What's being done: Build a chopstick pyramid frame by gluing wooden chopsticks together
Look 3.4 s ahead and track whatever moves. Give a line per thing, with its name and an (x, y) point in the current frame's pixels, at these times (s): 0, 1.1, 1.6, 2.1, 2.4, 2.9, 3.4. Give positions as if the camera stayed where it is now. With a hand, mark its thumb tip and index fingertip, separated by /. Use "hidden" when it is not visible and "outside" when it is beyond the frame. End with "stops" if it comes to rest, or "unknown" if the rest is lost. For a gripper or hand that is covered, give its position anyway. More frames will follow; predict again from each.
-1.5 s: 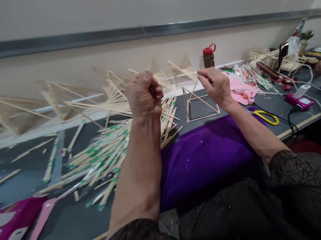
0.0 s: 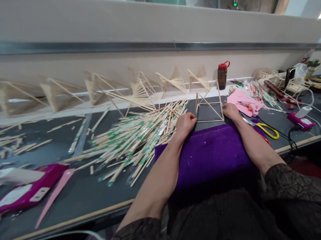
left hand: (194, 119)/(194, 119) (189, 111)/(189, 111) (188, 112)/(189, 111) (188, 110)/(189, 109) (190, 110)/(191, 109) (190, 110)/(191, 109) (187, 102)/(188, 99)
right hand: (224, 112)/(222, 109) (218, 114)/(217, 115) (226, 103)/(223, 102) (227, 108)/(224, 108) (228, 111)/(228, 113) (227, 90)/(228, 89) (224, 89)/(221, 88)

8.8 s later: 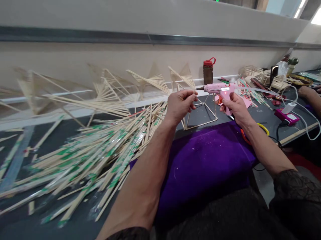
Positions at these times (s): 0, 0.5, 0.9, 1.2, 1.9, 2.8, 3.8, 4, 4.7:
pink hot glue gun: (222, 91) (222, 92) (223, 92) (222, 92) (223, 91) (222, 93) (247, 100) (246, 103) (244, 107)
right hand: (219, 98)/(221, 97) (220, 97)/(222, 98) (221, 98)/(224, 99) (219, 99)/(222, 99) (219, 101)/(223, 98) (219, 100)/(222, 99) (245, 99)/(248, 102) (245, 104)/(247, 107) (211, 88)/(208, 87)

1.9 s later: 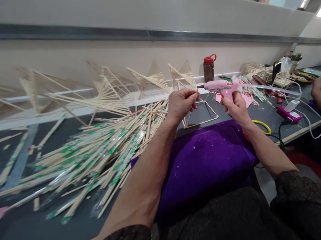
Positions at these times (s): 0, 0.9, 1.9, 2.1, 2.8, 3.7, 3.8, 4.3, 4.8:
pink hot glue gun: (224, 87) (224, 90) (249, 97) (248, 100) (245, 104) stops
left hand: (198, 94)/(200, 96) (197, 95)/(199, 97) (198, 94)/(199, 96) (198, 94)/(199, 97) (199, 95)/(202, 97) (202, 96)/(204, 98) stops
right hand: (220, 98)/(224, 95) (220, 97)/(223, 96) (247, 97)/(250, 100) (246, 101)/(249, 104) (212, 85)/(209, 84) (209, 88)/(204, 87) (209, 88)/(204, 87) (207, 89)/(203, 87) (205, 90)/(201, 88)

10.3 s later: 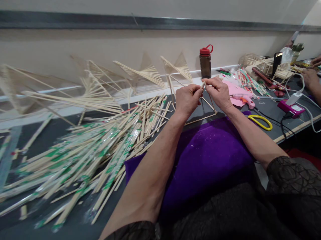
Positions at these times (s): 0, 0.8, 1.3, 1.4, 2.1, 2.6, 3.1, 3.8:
left hand: (202, 89)/(205, 95) (202, 89)/(205, 95) (194, 87)/(197, 88) (181, 80)/(185, 80) (172, 73)/(168, 75) (171, 77)/(172, 76) stops
right hand: (205, 86)/(199, 83) (205, 87)/(199, 83) (205, 88)/(200, 82) (206, 88)/(201, 82) (201, 84)/(199, 81) (199, 80)/(198, 84) stops

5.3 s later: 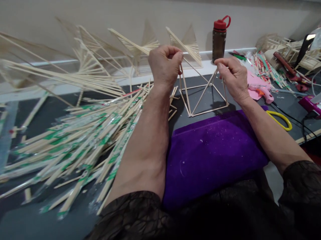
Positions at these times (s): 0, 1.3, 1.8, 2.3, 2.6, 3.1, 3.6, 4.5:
wooden chopstick pyramid frame: (204, 91) (208, 94) stops
pink hot glue gun: (262, 90) (262, 90) (262, 90) (264, 85) (278, 68) (259, 68) (253, 67) (252, 69)
left hand: (179, 56)/(183, 56) (201, 54)/(201, 61) (215, 76)/(213, 74) (213, 75)/(212, 74) (213, 76)/(213, 74) (214, 77)/(214, 76) (212, 77)/(214, 78) (213, 76)/(215, 79)
right hand: (215, 63)/(211, 66) (236, 70)/(235, 77) (259, 72)/(255, 72) (260, 93)/(267, 93) (278, 70)/(274, 76) (253, 63)/(248, 76) (247, 62)/(242, 76) (245, 64)/(245, 80)

